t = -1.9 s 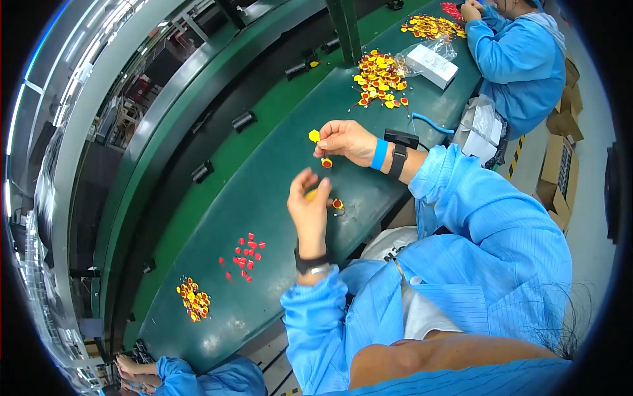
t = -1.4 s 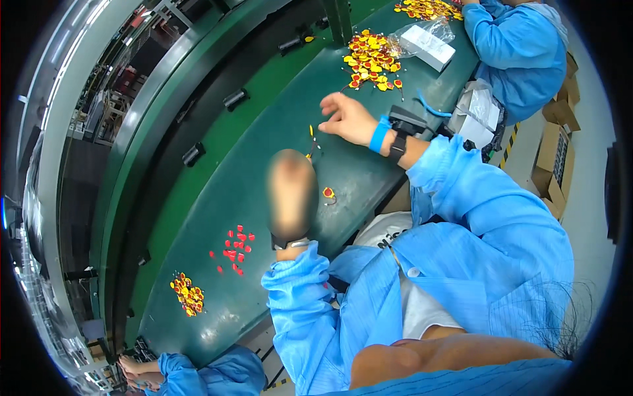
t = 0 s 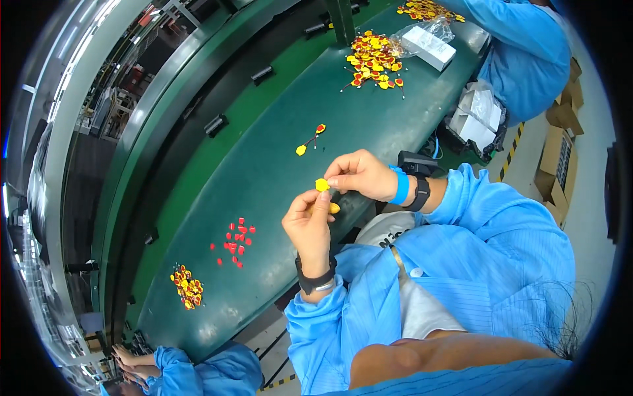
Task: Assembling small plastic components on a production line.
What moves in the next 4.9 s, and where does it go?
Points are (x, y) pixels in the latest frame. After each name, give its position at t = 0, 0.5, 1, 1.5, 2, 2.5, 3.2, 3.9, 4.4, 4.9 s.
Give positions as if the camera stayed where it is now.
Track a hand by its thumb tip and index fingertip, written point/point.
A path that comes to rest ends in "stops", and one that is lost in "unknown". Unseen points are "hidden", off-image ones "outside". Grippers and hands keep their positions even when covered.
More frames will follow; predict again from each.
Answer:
yellow hexagonal wired component: (322, 185) (324, 191) (326, 175) (342, 128) (359, 114) (368, 105) (294, 190) (297, 200) (293, 192) (278, 135)
black plastic housing: (262, 75) (262, 75) (262, 75) (262, 75) (293, 30) (321, 6) (260, 189) (258, 202) (269, 184) (286, 171)
left hand: (323, 192)/(323, 190) (319, 197)/(320, 194) (252, 240)/(252, 233) (257, 104)/(258, 103) (266, 53)/(271, 55) (274, 89)/(281, 93) (297, 199)/(300, 197) (310, 205)/(302, 209) (302, 198)/(298, 202) (294, 202)/(293, 203)
right hand: (330, 181)/(327, 183) (331, 187)/(331, 190) (335, 173)/(337, 177) (348, 137)/(348, 143) (361, 133)/(360, 139) (370, 120)/(370, 125) (314, 185)/(322, 185) (317, 191)/(325, 187) (305, 196)/(289, 169) (295, 199)/(301, 187)

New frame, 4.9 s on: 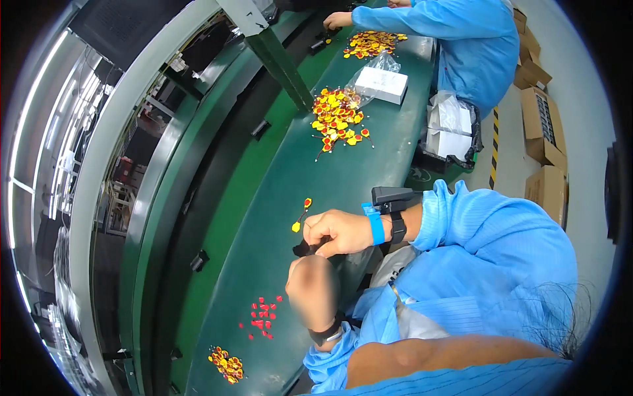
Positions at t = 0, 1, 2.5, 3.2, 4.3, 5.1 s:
yellow hexagonal wired component: (287, 215) (255, 151) stops
yellow hexagonal wired component: (308, 203) hidden (300, 218) (325, 234) (321, 234) (348, 174)
black plastic housing: (306, 247) (253, 150) stops
left hand: (320, 261)/(319, 263) (271, 203)/(264, 196) (321, 221)/(322, 225) (331, 243)/(332, 241) (321, 242)/(321, 239) (276, 318)/(274, 314)
right hand: (320, 259)/(322, 247) (316, 210)/(310, 206) (319, 211)/(318, 216) (331, 232)/(340, 235) (326, 229)/(335, 233) (349, 173)/(351, 179)

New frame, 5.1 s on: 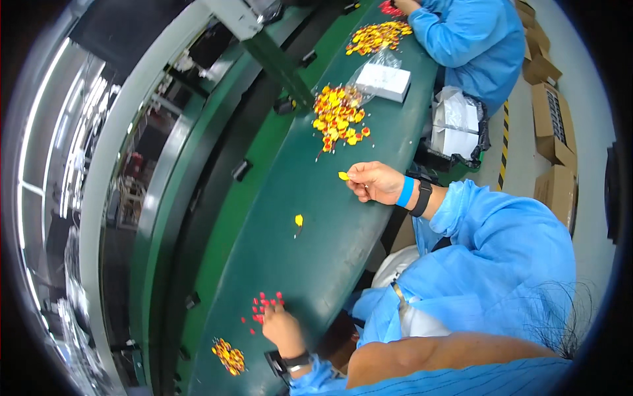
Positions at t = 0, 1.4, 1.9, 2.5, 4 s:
yellow hexagonal wired component: (343, 176) (341, 209) stops
left hand: (280, 317)/(278, 313) (297, 321)/(300, 327) (297, 324)/(299, 328) (292, 321)/(294, 327) (296, 323)/(299, 330)
right hand: (343, 176)/(345, 182) (348, 207)/(352, 206) stops

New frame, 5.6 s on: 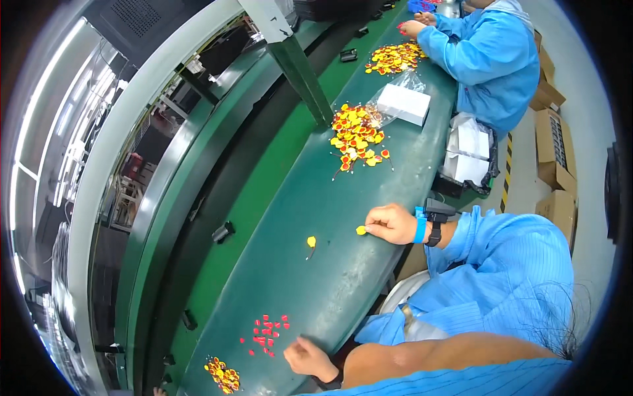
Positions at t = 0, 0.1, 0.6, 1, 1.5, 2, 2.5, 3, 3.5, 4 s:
yellow hexagonal wired component: (361, 231) (365, 224) (370, 220) (371, 216) (369, 219) (371, 224) (347, 268) (335, 280) (334, 283) hidden
black plastic housing: (188, 320) (188, 320) (188, 320) (182, 301) (166, 269) (259, 285) (321, 290) (320, 298) (312, 301) (321, 297)
left hand: (299, 334)/(301, 341) (301, 332)/(303, 339) (198, 320)/(200, 314) (198, 284)/(201, 284) (198, 259)/(205, 264) (285, 282)/(280, 278) (324, 285)/(322, 287) (341, 289)/(332, 290) (339, 292)/(331, 296) (347, 293)/(339, 294)
right hand: (371, 227)/(374, 226) (373, 224)/(375, 223) (376, 217)/(382, 219) (377, 214)/(383, 216) (375, 215)/(382, 216) (376, 219)/(378, 221) (355, 262)/(357, 264) (343, 275)/(348, 274) (340, 279)/(347, 275) (343, 289)/(340, 279)

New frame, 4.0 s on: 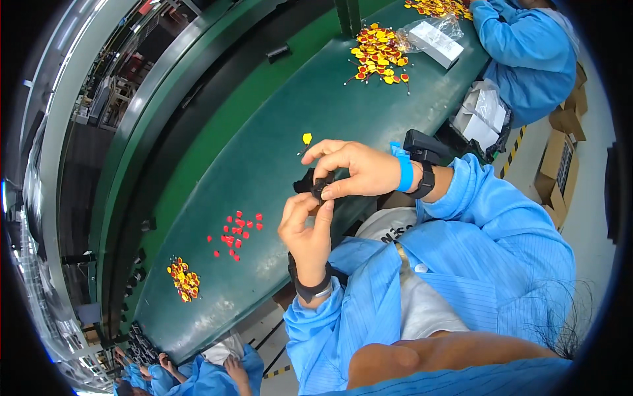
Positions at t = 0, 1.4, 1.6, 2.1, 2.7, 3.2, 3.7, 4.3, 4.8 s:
black plastic housing: (312, 184) (203, 116) (203, 116) (203, 116) (203, 116) (203, 116) (203, 116) hidden hidden
bunch of red adhesive backing scraps: (235, 233) (235, 233) (235, 233) (222, 253) (222, 264) (227, 284) (278, 335) (284, 318) (288, 306)
left hand: (330, 202)/(321, 202) (208, 230)/(196, 222) (230, 274)/(214, 270) (242, 257)/(217, 249) (237, 280)/(232, 268) (244, 304)/(239, 296) (278, 318)/(276, 305) (307, 298)/(285, 300) (304, 294)/(294, 292)
right hand: (327, 195)/(325, 184) (351, 176)/(338, 151) (334, 206)/(317, 169) (265, 257)/(246, 221) (245, 252)/(227, 221) (239, 278)/(218, 261) (275, 333)/(262, 323) (266, 284)/(275, 282) (267, 289)/(279, 287)

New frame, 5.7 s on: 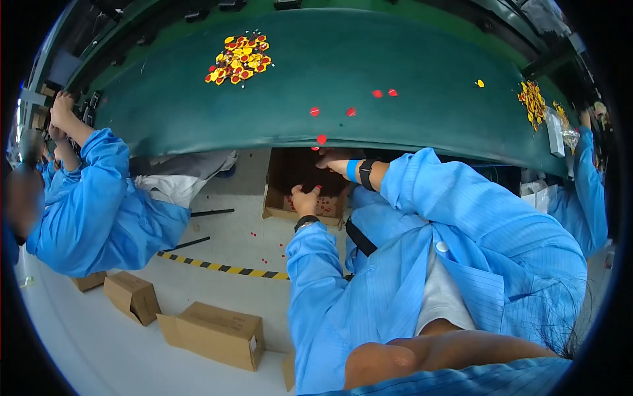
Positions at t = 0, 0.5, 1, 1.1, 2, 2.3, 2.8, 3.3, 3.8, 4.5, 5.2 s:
left hand: (317, 188)/(301, 186) (308, 189)/(286, 184) (342, 184)/(335, 173) (342, 184)/(336, 175) (308, 163)/(310, 158) (312, 138)/(312, 147) (308, 149)/(311, 152) (298, 150)/(309, 143) (301, 166)/(312, 155) (297, 164)/(300, 160) (307, 187)/(304, 185)
right hand: (316, 164)/(318, 156) (313, 147)/(312, 147) (322, 142)/(315, 153) (322, 142)/(314, 154) (384, 161)/(378, 161) (393, 124)/(404, 93) (332, 182)/(323, 135) (316, 189)/(306, 137) (328, 193)/(320, 155) (321, 203)/(306, 171) (315, 186)/(319, 182)

